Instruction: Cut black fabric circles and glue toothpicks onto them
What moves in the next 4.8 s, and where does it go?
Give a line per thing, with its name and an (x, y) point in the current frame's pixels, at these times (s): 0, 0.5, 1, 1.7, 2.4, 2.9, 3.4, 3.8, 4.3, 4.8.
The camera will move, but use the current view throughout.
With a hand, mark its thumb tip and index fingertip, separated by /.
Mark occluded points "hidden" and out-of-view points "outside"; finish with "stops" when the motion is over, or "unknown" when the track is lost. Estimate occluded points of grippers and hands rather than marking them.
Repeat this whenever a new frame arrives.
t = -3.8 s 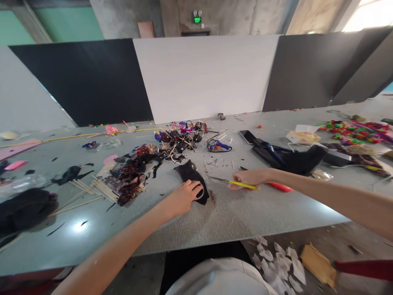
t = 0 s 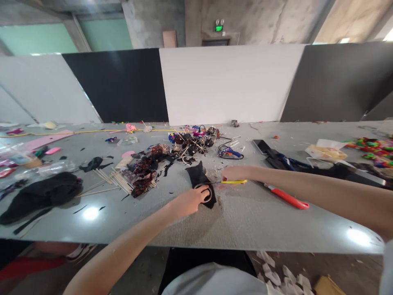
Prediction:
scissors with yellow and red handles: (223, 182) (220, 180) (216, 179) (214, 181) (220, 167) (220, 171) (250, 179) stops
black fabric piece: (202, 185) (202, 186) (205, 188) (209, 197) (209, 197) (209, 198) (209, 198) (211, 200) (201, 199) (200, 198)
white ring: hidden hidden hidden hidden hidden (199, 172) (199, 166) (181, 178) stops
left hand: (198, 201)/(211, 198) (199, 202)/(211, 197) (197, 202)/(211, 197) (197, 203)/(210, 198) (199, 202)/(211, 197) (198, 203)/(212, 198) (197, 203)/(210, 198) (198, 202)/(210, 198) (204, 202)/(210, 187) (204, 177)/(205, 176)
right hand: (223, 188)/(231, 185) (221, 184)/(228, 182) (216, 183)/(222, 182) (214, 181)/(214, 181) (218, 171)/(227, 170) (224, 174)/(220, 174) (205, 172)/(203, 171) (185, 182)/(185, 179) (215, 176)/(215, 179) (209, 189)/(212, 186)

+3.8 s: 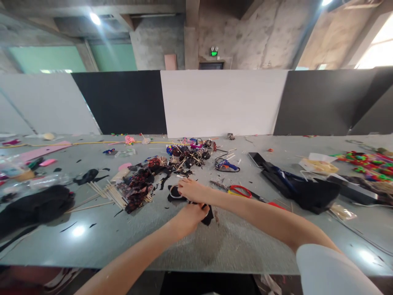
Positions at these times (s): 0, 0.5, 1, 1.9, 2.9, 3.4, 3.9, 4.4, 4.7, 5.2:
black fabric piece: (207, 216) (197, 214) (196, 214) (198, 202) (199, 194) (209, 193) (208, 195) (210, 195) (203, 188) (200, 185)
white ring: (202, 210) (199, 208) (198, 207) (204, 203) (216, 189) (214, 189) (214, 193) (213, 191) (203, 183) (199, 180)
left hand: (193, 217)/(206, 213) (200, 217)/(206, 201) (200, 191)/(201, 190) (197, 185)/(199, 184) (200, 185)/(201, 186) (207, 182)/(213, 185) (206, 186)/(210, 189) (210, 184)/(211, 185) (199, 179)/(203, 179) (194, 176)/(199, 174)
right hand: (181, 195)/(181, 192) (211, 190)/(211, 192) (206, 203)/(208, 200) (210, 197)/(210, 197) (222, 184)/(218, 180) (220, 185)/(214, 182) (219, 187)/(213, 183) (220, 185)/(215, 178) (234, 187)/(237, 186) (232, 195)/(236, 192)

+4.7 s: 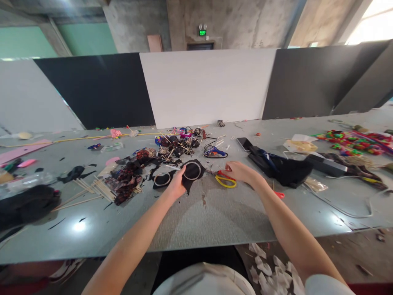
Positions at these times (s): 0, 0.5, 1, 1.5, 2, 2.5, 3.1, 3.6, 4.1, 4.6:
scissors with yellow and red handles: (221, 177) (219, 176) (217, 166) (197, 179) (194, 180) (197, 178) (199, 177) (200, 177) (199, 178) (201, 176)
black fabric piece: (192, 175) (189, 172) (183, 169) (177, 164) (180, 163) (183, 165) stops
white ring: (192, 170) (188, 168) (182, 165) (176, 160) (179, 159) (182, 160) (182, 161) stops
left hand: (187, 166)/(191, 166) (182, 164)/(187, 163) (176, 162)/(181, 160) (169, 158)/(173, 154) (171, 157)/(175, 152) (173, 158)/(179, 153) (174, 159)/(179, 156) (176, 160)/(179, 158) stops
right hand: (221, 171)/(225, 171) (220, 179)/(224, 177) (217, 168)/(221, 171) (193, 178)/(197, 187) (189, 185)/(192, 194) (192, 182)/(193, 192) (193, 180)/(195, 192) (193, 181)/(195, 193) (192, 183)/(196, 194) (194, 178)/(199, 191)

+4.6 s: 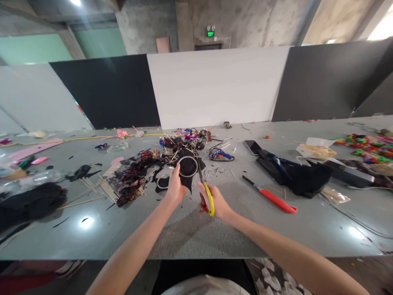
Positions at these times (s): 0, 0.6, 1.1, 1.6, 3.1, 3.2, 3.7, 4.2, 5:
scissors with yellow and red handles: (205, 187) (206, 187) (208, 184) (221, 176) (222, 181) (222, 182) (222, 178) (222, 179) (222, 185)
black fabric piece: (187, 170) (188, 172) (188, 172) hidden (196, 176) (195, 176) (198, 178) (196, 176) (199, 181)
white ring: (187, 166) (189, 168) (188, 168) hidden (196, 177) (196, 176) (198, 179) (195, 176) (199, 182)
right hand: (197, 184)/(202, 196) (197, 183)/(203, 196) (200, 179)/(205, 194) (214, 177)/(222, 178) (214, 185)/(225, 186) (214, 186)/(224, 186) (214, 181)/(226, 185) (215, 183)/(220, 177) (214, 188)/(224, 187)

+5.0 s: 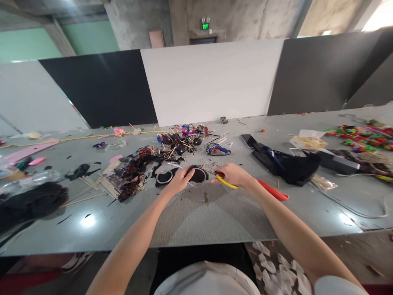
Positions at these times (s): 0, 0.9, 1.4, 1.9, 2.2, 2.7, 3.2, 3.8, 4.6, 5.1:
scissors with yellow and red handles: (219, 177) (216, 171) (213, 169) (215, 168) (215, 168) (217, 166) (217, 165) (219, 165) (219, 165) (215, 168)
black fabric piece: (196, 175) (197, 176) (200, 178) (200, 174) (199, 173) (200, 171) (200, 170) (200, 170) (197, 165) (194, 167)
white ring: (196, 175) (197, 176) (200, 178) (200, 175) (199, 175) (200, 171) (201, 169) (202, 168) (201, 165) (197, 168)
left hand: (195, 169)/(198, 172) (195, 170)/(198, 173) (198, 170)/(203, 171) (198, 172)/(196, 169) (196, 169)/(196, 172) (197, 171)/(198, 169) (193, 167)/(195, 170) (192, 165)/(193, 168) (192, 166)/(194, 168) (189, 163)/(195, 165)
right hand: (212, 180)/(221, 179) (210, 173)/(218, 174) (204, 174)/(209, 174) (205, 171)/(211, 171) (205, 171)/(210, 171) (207, 167)/(212, 169) (208, 165)/(213, 167) (209, 165)/(214, 167) (210, 164)/(213, 167) (205, 167)/(209, 170)

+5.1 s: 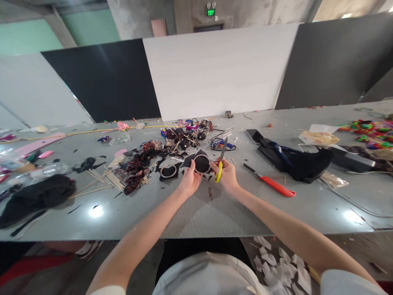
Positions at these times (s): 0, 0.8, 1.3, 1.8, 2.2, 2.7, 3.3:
left hand: (194, 158)/(200, 160) (199, 161)/(202, 163) (199, 161)/(203, 162) (198, 161)/(202, 161) (199, 161)/(201, 163) (204, 166)/(204, 164) (202, 163)/(203, 160)

